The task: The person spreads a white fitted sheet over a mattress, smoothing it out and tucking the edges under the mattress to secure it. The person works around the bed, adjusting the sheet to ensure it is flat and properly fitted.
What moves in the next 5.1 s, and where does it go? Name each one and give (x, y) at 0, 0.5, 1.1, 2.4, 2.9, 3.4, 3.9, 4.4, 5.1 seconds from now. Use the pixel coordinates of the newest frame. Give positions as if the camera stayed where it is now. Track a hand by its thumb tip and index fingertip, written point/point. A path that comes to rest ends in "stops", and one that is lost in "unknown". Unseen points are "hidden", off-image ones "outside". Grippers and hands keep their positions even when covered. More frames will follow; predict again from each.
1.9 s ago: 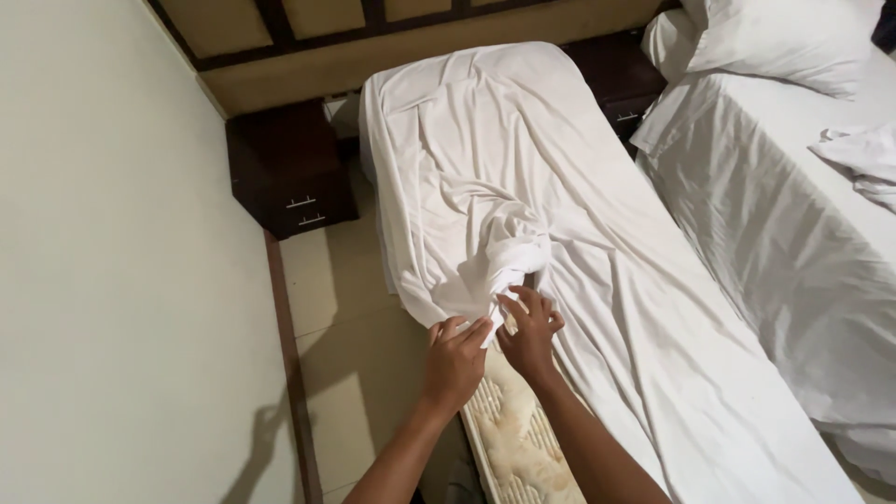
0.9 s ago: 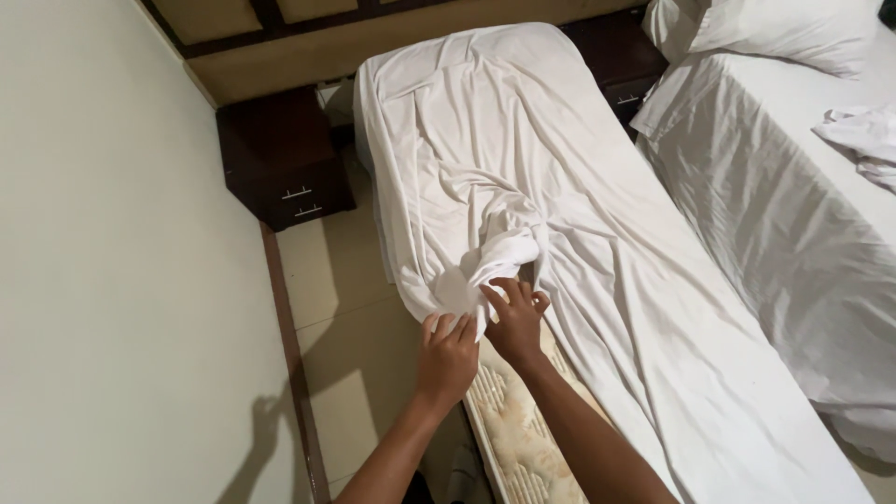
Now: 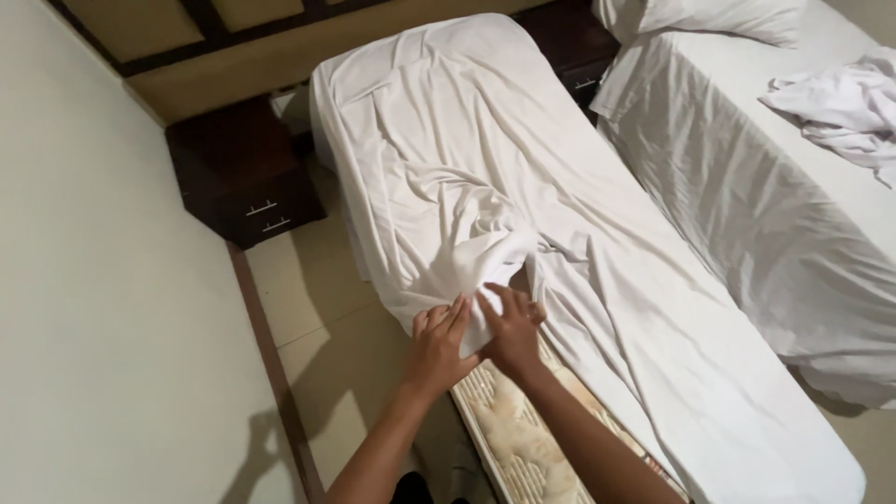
white bed sheet: (543, 221) (544, 230) (532, 238) (533, 248) (539, 248) (544, 255) (549, 252) (541, 249) (536, 222)
left hand: (483, 350)/(466, 300) (463, 357)/(468, 331) (475, 365)/(472, 331) (495, 373)/(505, 351) (485, 389)/(500, 366) (489, 364)/(485, 326) (477, 362)/(489, 340) (430, 365)/(433, 347) (425, 319)/(421, 290)
right hand: (488, 336)/(479, 292) (509, 313)/(505, 283) (552, 348)/(544, 303) (557, 366)/(558, 323) (531, 366)/(516, 327) (504, 357)/(490, 332) (513, 347)/(510, 316) (520, 348)/(508, 325) (522, 329)/(524, 293)

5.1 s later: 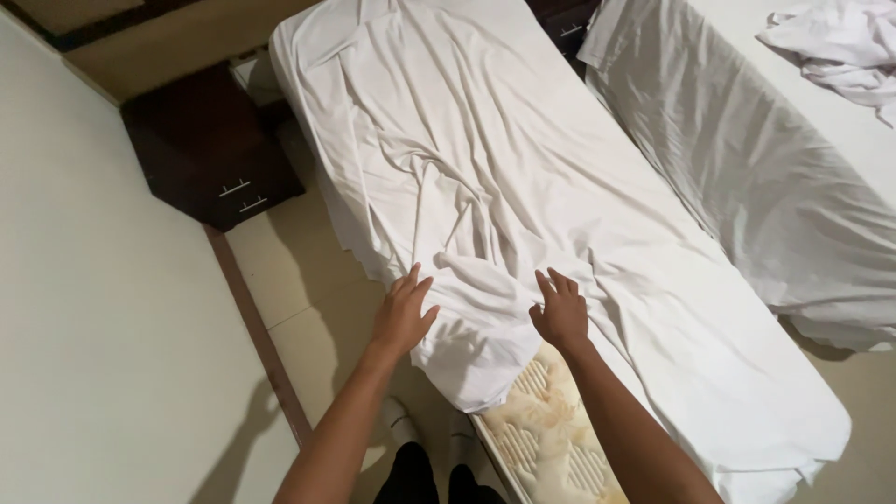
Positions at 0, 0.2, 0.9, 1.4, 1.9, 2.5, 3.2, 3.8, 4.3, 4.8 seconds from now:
white bed sheet: (535, 199) (535, 199) (535, 199) (535, 199) (535, 199) (535, 199) (530, 192) (528, 200) (511, 206) (509, 178)
left hand: (437, 308)/(430, 279) (417, 300)/(412, 267) (378, 259)/(370, 232) (361, 204)/(353, 183) (366, 206)/(365, 190) (402, 203)/(397, 177) (408, 204)/(413, 189) (406, 199)/(411, 185) (385, 192)/(388, 186) (380, 191)/(382, 190)
right hand: (537, 311)/(538, 273) (528, 293)/(532, 257) (489, 246)/(491, 214) (442, 199)/(440, 171) (423, 206)/(423, 178) (414, 217)/(431, 193) (422, 214)/(431, 194) (417, 209)/(428, 190) (400, 199)/(401, 187) (393, 204)/(393, 193)

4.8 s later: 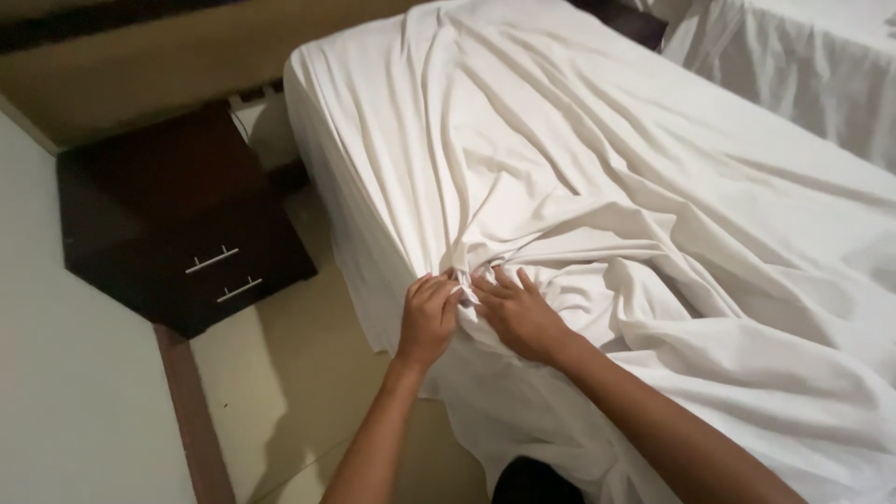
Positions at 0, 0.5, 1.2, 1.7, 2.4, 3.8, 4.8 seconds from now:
white bed sheet: (644, 245) (686, 216) (686, 223) (684, 227) (682, 224) (651, 177) (648, 181)
left hand: (457, 292)/(459, 288) (539, 268)/(524, 222) (502, 287)/(514, 274) (537, 310)/(519, 283) (583, 281)/(586, 267) (631, 288)/(628, 253) (633, 300)/(638, 261)
right hand: (482, 314)/(475, 291) (550, 265)/(557, 236) (550, 301)/(543, 283) (559, 297)/(561, 269) (604, 304)/(589, 287) (628, 302)/(637, 256) (661, 383)/(702, 307)

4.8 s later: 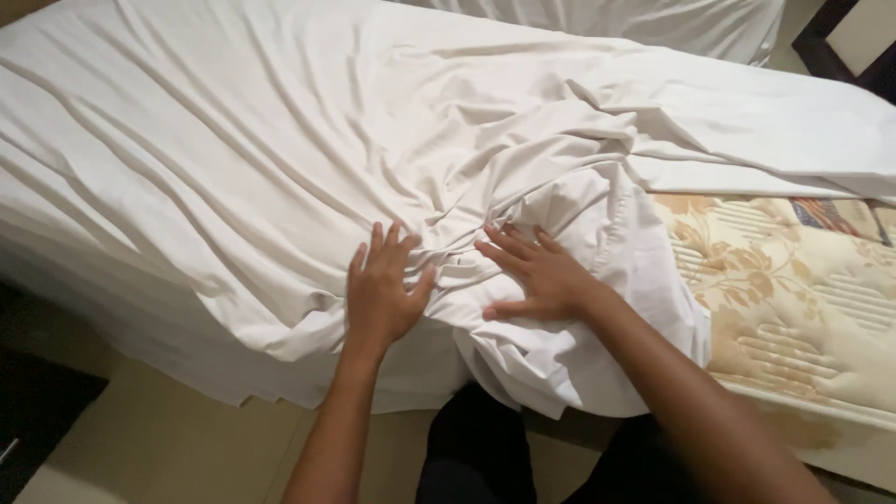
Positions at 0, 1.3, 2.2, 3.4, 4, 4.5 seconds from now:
white bed sheet: (399, 168) (408, 165) (418, 167) (416, 187) (422, 189) (426, 183)
left hand: (431, 270)/(416, 237) (464, 282)/(437, 240) (501, 254)/(479, 223) (515, 320)/(523, 298) (579, 312)/(544, 237) (543, 278)/(548, 248)
right hand: (489, 317)/(479, 242) (485, 301)/(479, 238) (519, 252)/(511, 235) (557, 327)/(546, 300) (588, 316)/(589, 232) (566, 298)/(583, 216)

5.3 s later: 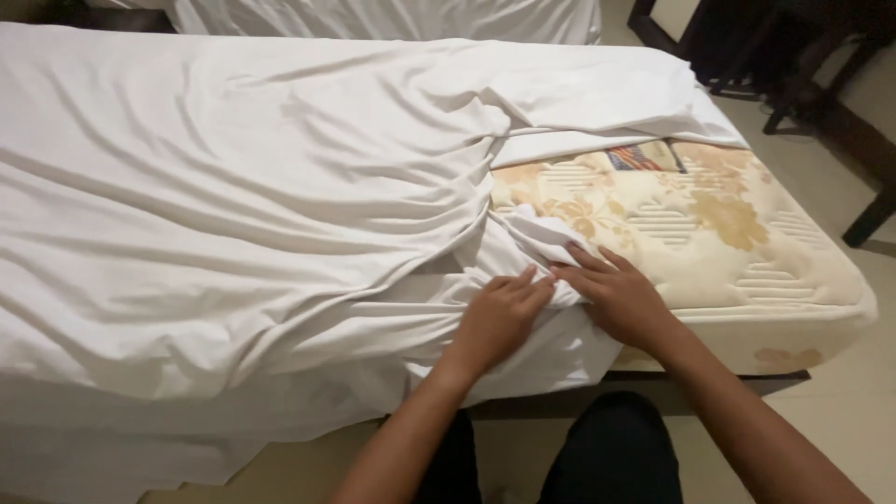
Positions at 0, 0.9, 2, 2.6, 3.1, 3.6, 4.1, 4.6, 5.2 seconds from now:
white bed sheet: (308, 196) (317, 172) (386, 188) (365, 198) (360, 195) (367, 196) (366, 202) (382, 197) (409, 205)
left hand: (535, 305)/(548, 289) (501, 230)/(493, 182) (603, 247)/(607, 205) (591, 256)/(593, 241) (589, 255)/(593, 242) (591, 256)/(593, 241) (588, 257)/(598, 240) (616, 326)/(613, 292) (712, 289)/(668, 229)
right hand: (594, 297)/(557, 272) (520, 236)/(519, 206) (621, 259)/(638, 216) (598, 282)/(611, 240) (606, 284)/(611, 241) (606, 283)/(617, 237) (628, 267)/(633, 220) (628, 271)/(595, 225) (757, 262)/(723, 236)

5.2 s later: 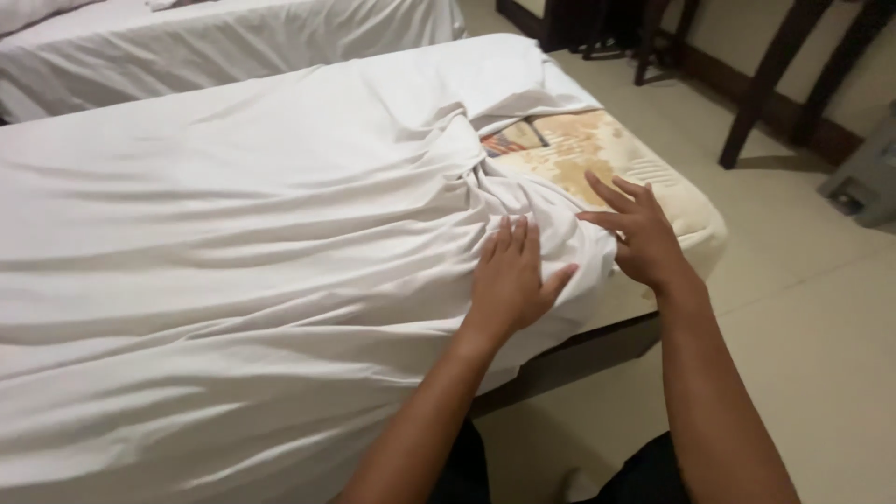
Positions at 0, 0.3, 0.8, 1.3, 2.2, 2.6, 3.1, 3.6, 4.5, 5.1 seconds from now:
white bed sheet: (273, 245) (287, 233) (291, 229) (294, 232) (289, 227) (284, 238) (290, 233) (284, 236) (300, 237) (330, 235)
left hand: (572, 269)/(528, 221) (560, 274)/(550, 243) (552, 331)/(545, 271) (470, 251)/(445, 199) (469, 311)/(477, 268) (518, 337)/(518, 296) (570, 376)/(563, 335) (537, 304)/(531, 271) (567, 279)/(557, 231) (579, 355)/(607, 338)
right hand: (608, 237)/(576, 219) (626, 252)/(585, 222) (569, 256)/(553, 220) (490, 305)/(482, 236) (496, 333)/(476, 254) (548, 321)/(507, 294) (609, 336)/(572, 318) (576, 279)/(543, 230) (617, 274)/(586, 258) (585, 273)/(558, 230)

